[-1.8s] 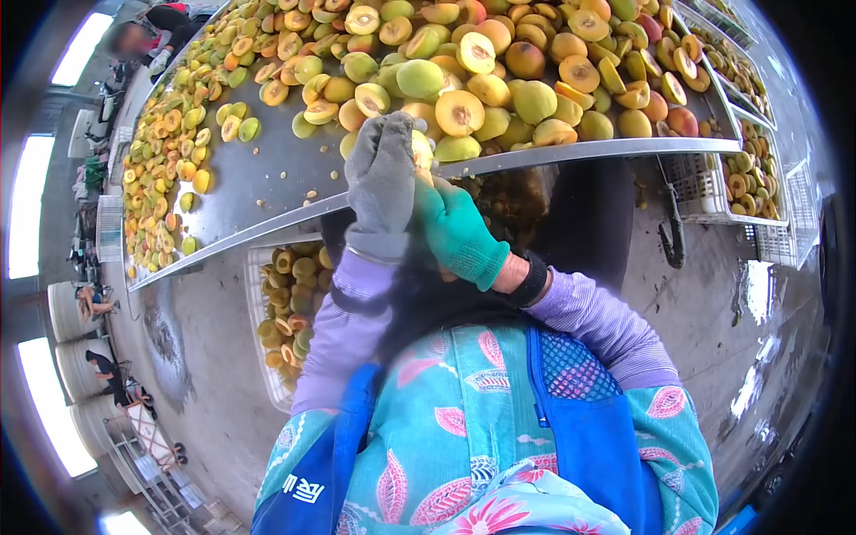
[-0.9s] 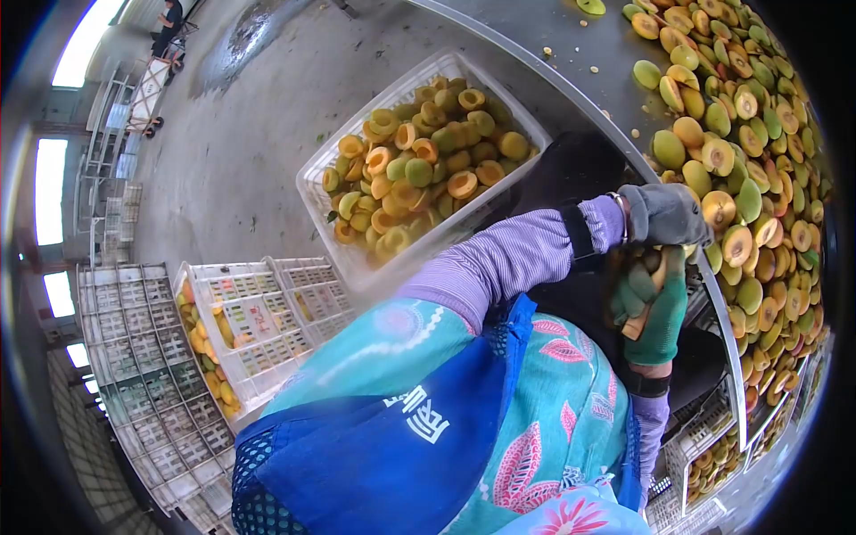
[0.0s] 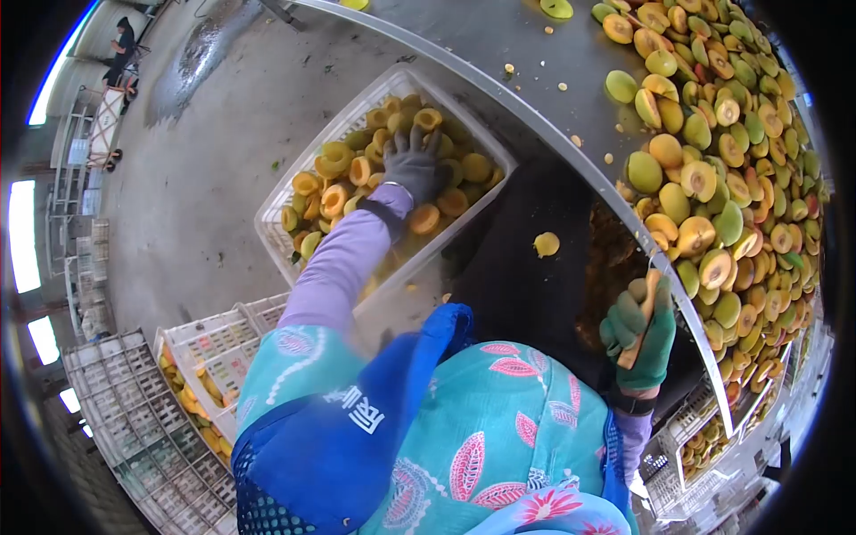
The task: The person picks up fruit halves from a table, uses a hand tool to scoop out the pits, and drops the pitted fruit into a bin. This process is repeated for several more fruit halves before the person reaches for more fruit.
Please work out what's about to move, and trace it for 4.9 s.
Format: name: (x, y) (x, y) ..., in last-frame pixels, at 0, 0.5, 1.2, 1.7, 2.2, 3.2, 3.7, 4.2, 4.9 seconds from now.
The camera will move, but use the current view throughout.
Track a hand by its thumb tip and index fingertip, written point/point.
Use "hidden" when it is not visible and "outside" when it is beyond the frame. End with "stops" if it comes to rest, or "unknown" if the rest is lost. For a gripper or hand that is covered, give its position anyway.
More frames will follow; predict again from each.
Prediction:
wooden-handled pitting tool: (642, 310) (645, 296) (629, 265) (623, 258) (632, 256) (689, 338) (691, 321) (685, 328) (697, 335)
white plastic crate of peach halves: (381, 187) (381, 187) (395, 202) (396, 191) (405, 194) (571, 323) stops
peach half: (645, 171) (645, 171) (645, 171) (645, 171) (645, 171) (667, 164) (689, 283) (702, 306) (702, 299)
left hand: (437, 162)/(428, 127) (354, 155)/(345, 147) (300, 273)/(304, 274) (302, 248)/(309, 252) (314, 253)/(322, 252) (668, 185)/(675, 173) (718, 286)/(721, 280) (727, 309)/(728, 304) (736, 305)/(726, 304)
right hand: (670, 282)/(644, 293) (669, 259)/(650, 285) (649, 231)/(627, 258) (641, 226)/(623, 259) (649, 224)/(628, 256) (703, 324)/(683, 318) (687, 330)/(675, 326) (686, 333)/(670, 327) (704, 327)/(677, 326)

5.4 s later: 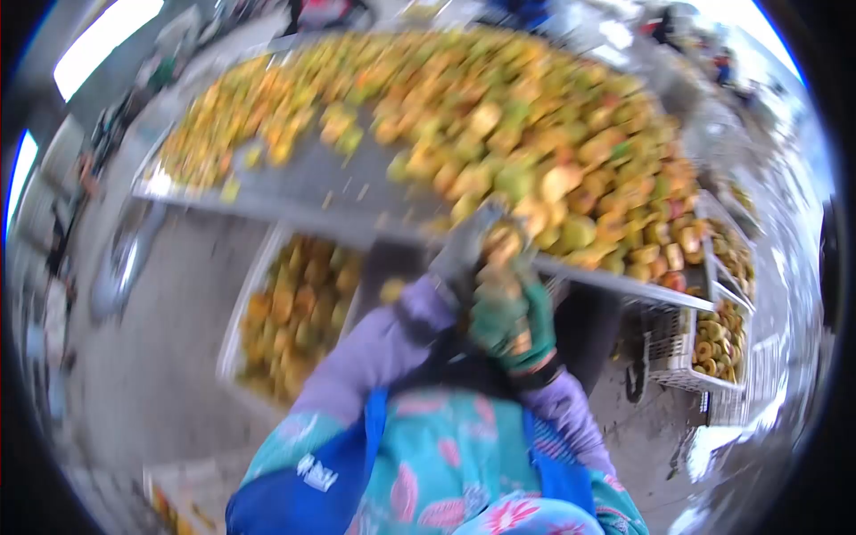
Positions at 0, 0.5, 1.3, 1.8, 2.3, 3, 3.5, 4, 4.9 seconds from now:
wooden-handled pitting tool: (508, 288) (495, 290) (506, 273) (482, 239) (477, 274) (480, 293) (493, 288) (500, 268) (518, 228)
peach half: (400, 169) (400, 169) (402, 164) (462, 220) (472, 236) (482, 242) hidden hidden hidden
left hand: (495, 218)/(504, 225) (356, 258)/(356, 245) (406, 170)/(413, 157) (478, 221)/(481, 199) (487, 205)/(495, 224) (500, 216)/(502, 234) (338, 244)/(338, 245) (359, 200)/(361, 200) (492, 231)/(492, 215)
right hand: (525, 264)/(512, 284) (505, 268)/(485, 283) (502, 246)/(492, 263) (476, 240)/(478, 253) (473, 249)/(459, 269) (479, 255)/(466, 280) (500, 265)/(490, 277) (507, 244)/(489, 261) (511, 227)/(502, 241)

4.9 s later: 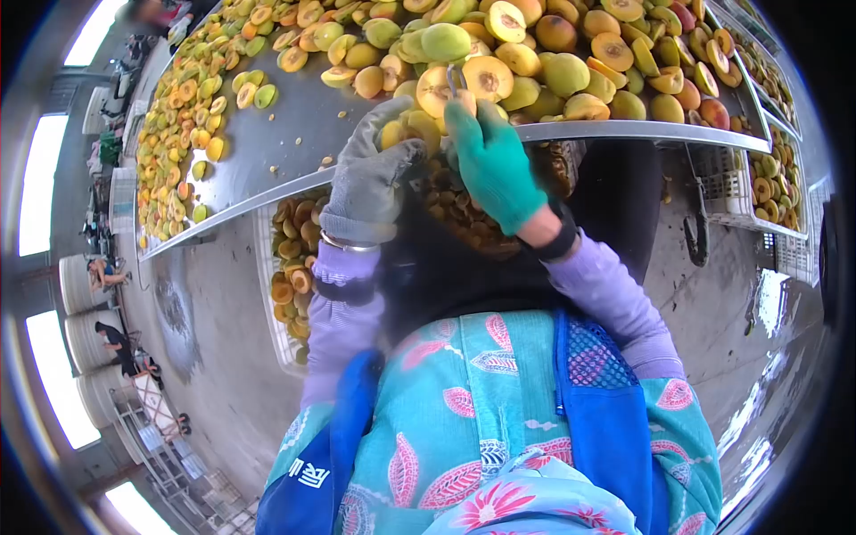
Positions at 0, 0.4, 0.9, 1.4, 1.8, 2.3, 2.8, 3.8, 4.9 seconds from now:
wooden-handled pitting tool: (461, 110) (439, 179) (445, 180) (444, 217) (426, 230) (421, 228) (446, 195) (495, 145) (465, 227)
peach half: (397, 135) (419, 155) (426, 168) (433, 164) (417, 153) (400, 172) hidden hidden hidden
peach half: (423, 126) (423, 126) (423, 126) (423, 126) (423, 126) (423, 126) (423, 126) (354, 82) hidden
left hand: (420, 135)/(416, 109) (410, 143)/(419, 126) (413, 129)/(423, 127) (418, 118)/(444, 128) (421, 111)/(435, 120) (371, 138)/(411, 143) (328, 198)/(321, 188) (358, 100)/(368, 69) (423, 123)/(425, 104)
right hand: (447, 115)/(450, 134) (430, 186)/(441, 189) (435, 189)/(435, 193) (432, 190)/(428, 207) (403, 169)/(392, 204) (418, 184)/(416, 224) (453, 158)/(437, 192) (478, 111)/(471, 142) (441, 164)/(435, 197)

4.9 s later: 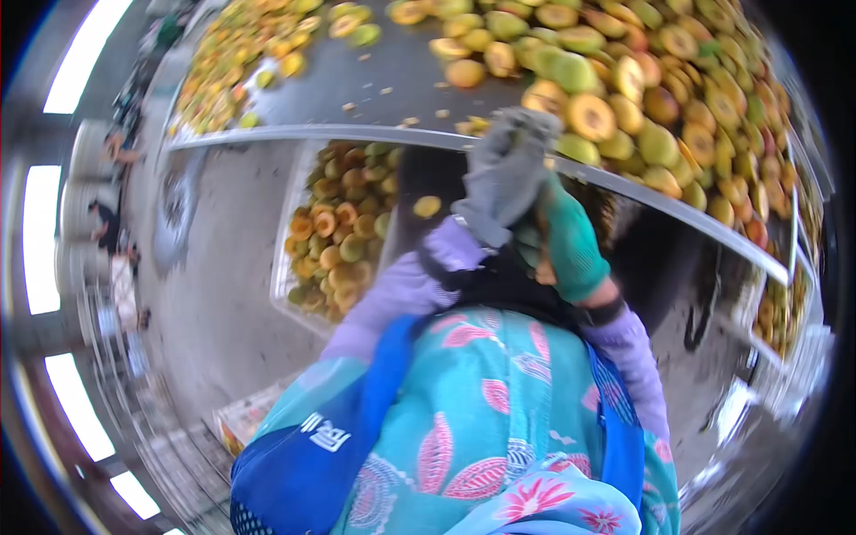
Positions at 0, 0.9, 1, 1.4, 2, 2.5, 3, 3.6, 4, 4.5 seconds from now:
wooden-handled pitting tool: (542, 241) (528, 229) (559, 222) (575, 212) (537, 152) (569, 153) (563, 162) (546, 235) (521, 242) (587, 200)
peach half: (464, 72) (464, 72) (464, 72) (484, 89) (527, 130) (535, 130) (540, 134) (547, 149) (461, 169) hidden
left hand: (545, 136)/(554, 120) (408, 161)/(422, 157) (381, 190)/(376, 179) (491, 75)/(487, 64) (522, 89)/(543, 101) (554, 131)/(566, 118) (567, 137)/(566, 123) (565, 109)/(574, 137) (452, 122)/(478, 136) (554, 108)/(550, 81)
right hand: (544, 178)/(525, 203) (539, 176)/(522, 215) (569, 175)/(551, 201) (584, 161)/(561, 188) (523, 154)/(531, 171) (563, 152)/(550, 168) (553, 163)/(550, 183) (556, 170)/(527, 196) (523, 199)/(519, 242) (587, 167)/(571, 185)

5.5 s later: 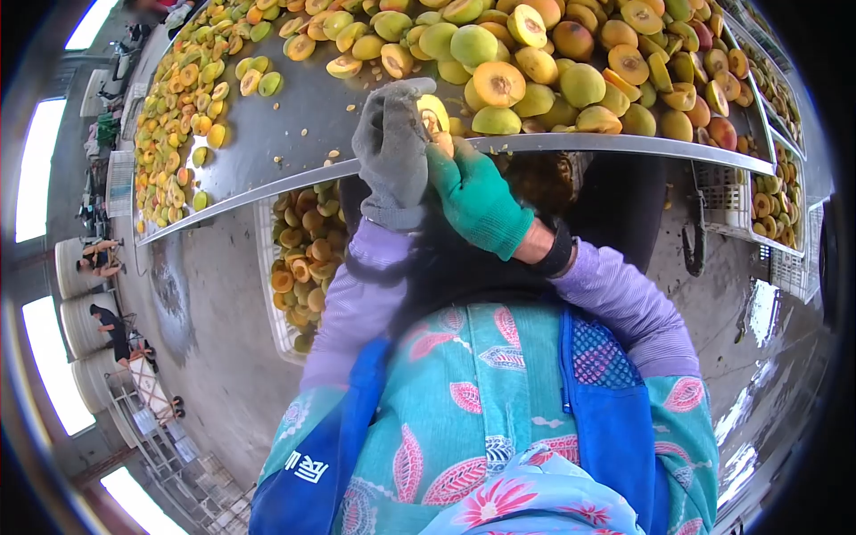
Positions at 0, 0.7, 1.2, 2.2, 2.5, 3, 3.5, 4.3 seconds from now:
wooden-handled pitting tool: (443, 147) (451, 145) (448, 157) (457, 245) (464, 234) (465, 219) (542, 187) (453, 162)
white plastic crate of peach halves: (302, 265) (302, 265) (302, 265) (302, 265) (302, 265) (326, 264) (310, 270) (310, 270)
peach half: (432, 118) (440, 121) (436, 135) (396, 161) hidden hidden hidden hidden
green peach half: (473, 44) (473, 44) (473, 44) (473, 44) (473, 44) (473, 44) (478, 36) (433, 138)
left hand: (397, 93)/(422, 87) (402, 90)/(425, 88) (400, 111)/(422, 103) (359, 165)/(373, 145) (294, 307)/(291, 307) (300, 307)/(290, 303) (475, 58)/(496, 27) (401, 119)/(438, 107)
right hand: (425, 156)/(434, 162) (436, 147)/(443, 164) (431, 156)/(436, 171) (444, 178)/(434, 226) (453, 191)/(446, 220) (458, 171)/(448, 201) (534, 146)/(513, 168) (439, 174)/(450, 175)

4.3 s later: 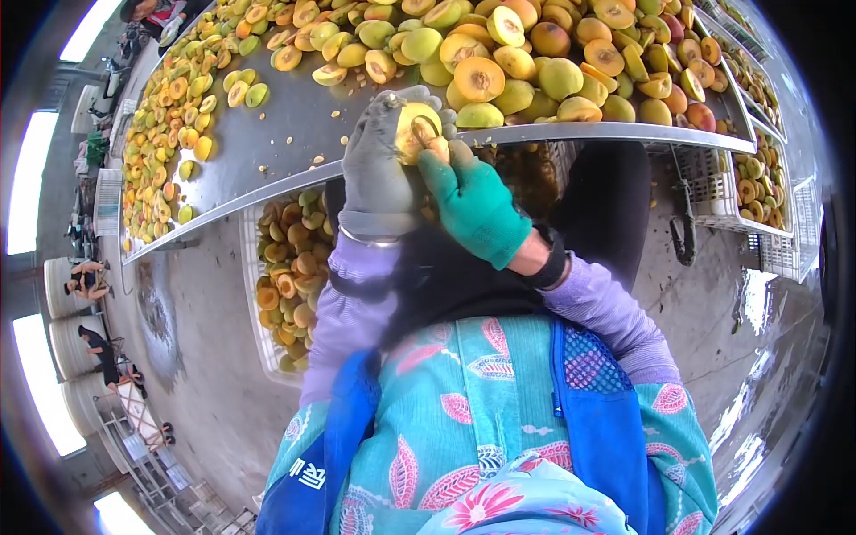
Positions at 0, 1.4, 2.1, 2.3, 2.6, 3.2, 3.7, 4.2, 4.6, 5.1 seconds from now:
wooden-handled pitting tool: (439, 151) (451, 203) (496, 203) (511, 190) (548, 154) (460, 156) (468, 217) (471, 210) (473, 221) (466, 225)
green peach half: (417, 131) (398, 227) hidden hidden hidden hidden hidden hidden hidden hidden
peach half: (479, 79) (479, 79) (479, 79) (479, 79) (478, 83) (442, 132) (457, 139) (465, 130) (474, 139) hidden
left hand: (387, 104)/(422, 96) (356, 237)/(362, 221) (318, 353)/(317, 343) (338, 157)/(337, 139) (490, 87)/(479, 61) (419, 107)/(444, 100) (450, 108)/(458, 99) (458, 116)/(471, 101) (466, 119)/(479, 124) (328, 352)/(307, 343)
right hand: (425, 161)/(435, 166) (463, 174)/(460, 209) (492, 154)/(478, 187) (518, 141)/(497, 170) (539, 129)/(526, 153) (446, 164)/(455, 175) (448, 155)/(431, 191) (452, 146)/(434, 180) (454, 159)/(452, 200) (453, 182)/(447, 208)

